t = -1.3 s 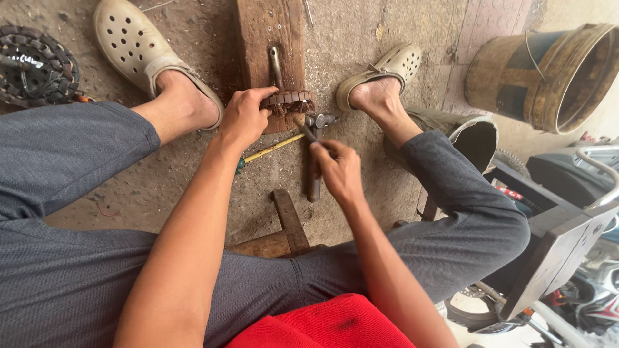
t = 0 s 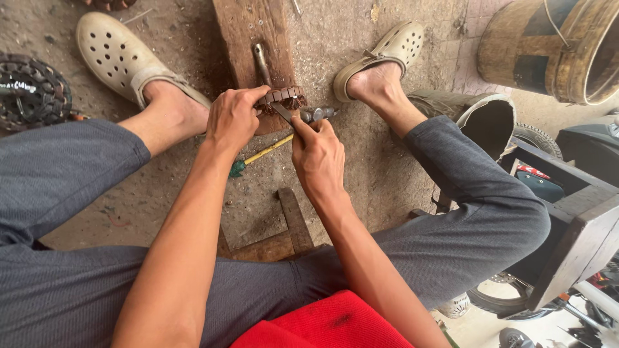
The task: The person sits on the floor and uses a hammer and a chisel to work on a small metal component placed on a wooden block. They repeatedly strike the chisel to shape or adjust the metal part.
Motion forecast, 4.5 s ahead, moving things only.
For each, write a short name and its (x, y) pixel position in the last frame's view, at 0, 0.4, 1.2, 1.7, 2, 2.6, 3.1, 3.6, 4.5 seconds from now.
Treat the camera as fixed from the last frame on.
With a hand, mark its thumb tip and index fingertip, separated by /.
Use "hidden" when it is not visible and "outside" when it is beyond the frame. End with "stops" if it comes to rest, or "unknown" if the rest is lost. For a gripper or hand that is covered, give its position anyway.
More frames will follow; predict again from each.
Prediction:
ball-peen hammer with wooden handle: (314, 116) (314, 116) (314, 116) (314, 116) (314, 116) (305, 141) (343, 118) (355, 131) (341, 130)
steel chisel: (287, 116) (282, 104) hidden hidden hidden (277, 112) (263, 98) (275, 108) (278, 109)
left hand: (250, 105)/(266, 85) (247, 103)/(268, 85) (240, 102)/(248, 74) (274, 115)/(280, 101) (269, 112)/(278, 104) (267, 111)/(283, 85) (258, 99)/(279, 83) (266, 108)/(288, 89) (272, 107)/(286, 95)
right hand: (295, 131)/(292, 115) (298, 118)/(293, 113) (295, 114)/(291, 105) (278, 120)/(284, 81) (273, 107)/(278, 64) (295, 155)/(314, 152) (339, 126)/(339, 132) (360, 187)/(374, 172) (358, 181)/(373, 161)

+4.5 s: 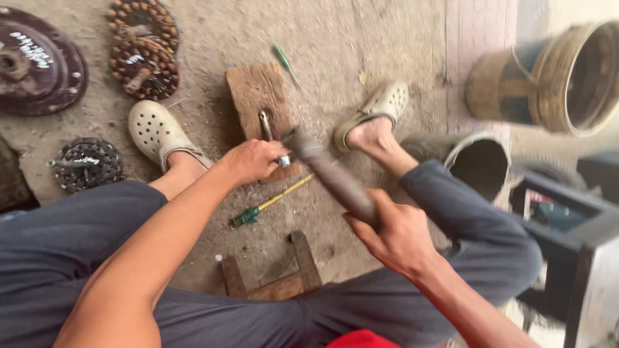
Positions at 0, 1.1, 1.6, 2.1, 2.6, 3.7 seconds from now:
ball-peen hammer with wooden handle: (331, 174) (401, 183) (376, 201) (374, 204) (354, 195) (348, 197)
steel chisel: (282, 159) (299, 155) (263, 129) (265, 147) (272, 158) (284, 160)
left hand: (277, 159)/(289, 148) (278, 160)/(296, 149) (276, 142)/(276, 133) (276, 152)/(274, 144) (280, 154)/(276, 134) (281, 166)/(278, 140)
right hand: (345, 217)/(359, 199) (380, 220)/(383, 222) (369, 228)/(367, 232) (369, 231)/(367, 236) (357, 245)/(368, 223) (340, 255)/(347, 236)

